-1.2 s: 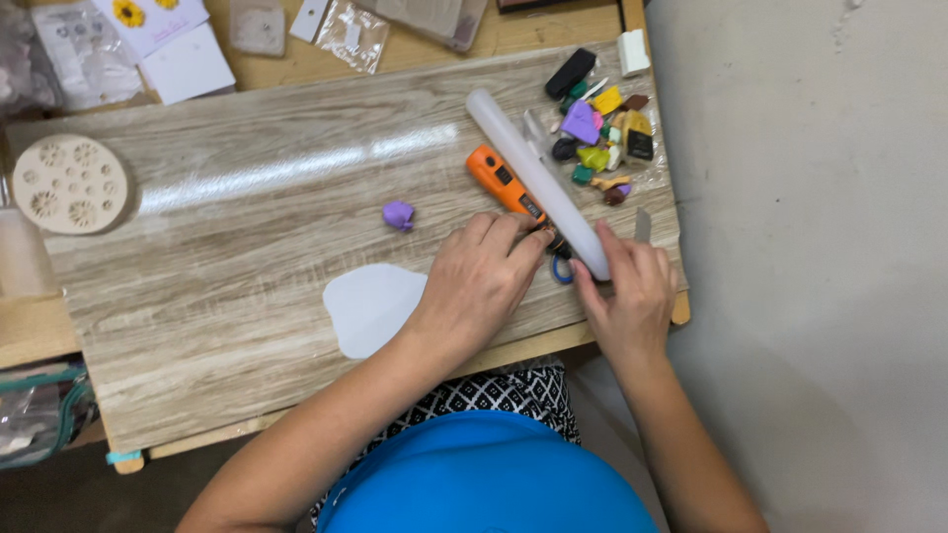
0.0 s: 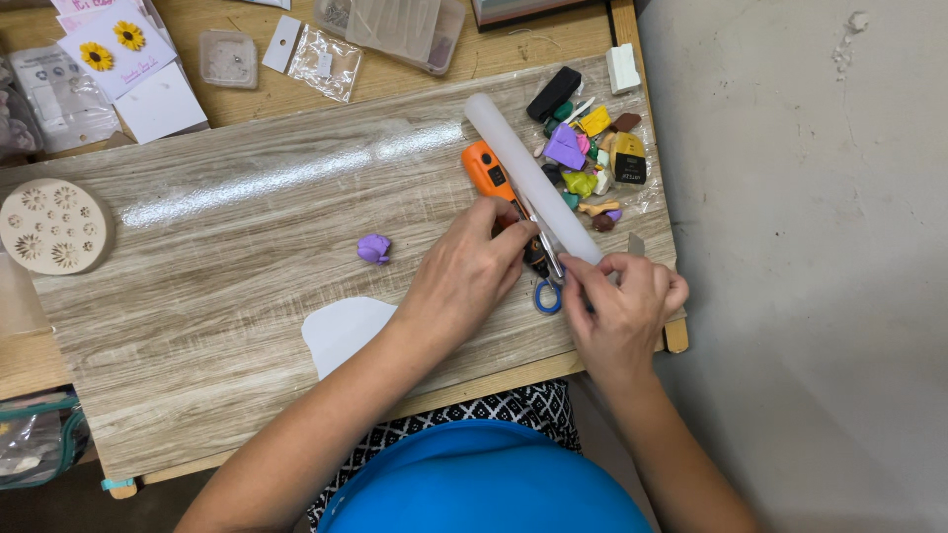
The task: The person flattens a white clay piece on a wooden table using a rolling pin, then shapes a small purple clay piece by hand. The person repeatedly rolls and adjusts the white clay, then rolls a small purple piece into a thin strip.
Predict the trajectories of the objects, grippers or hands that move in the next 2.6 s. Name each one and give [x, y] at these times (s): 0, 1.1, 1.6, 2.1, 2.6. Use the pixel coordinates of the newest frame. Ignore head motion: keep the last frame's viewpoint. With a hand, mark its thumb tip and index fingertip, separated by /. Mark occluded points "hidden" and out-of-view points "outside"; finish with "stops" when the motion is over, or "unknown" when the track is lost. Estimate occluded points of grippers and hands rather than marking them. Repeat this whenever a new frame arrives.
silver craft knife with clear cap: [545, 249] [664, 343] [616, 345] [601, 323] [569, 313]
left hand: [518, 254]/[532, 232] [453, 287]/[477, 252] [474, 345]/[480, 298] [452, 340]/[468, 294] [458, 342]/[466, 299]
right hand: [568, 270]/[571, 262] [756, 360]/[740, 325] [684, 302]/[617, 311] [611, 310]/[620, 305] [577, 321]/[570, 275]

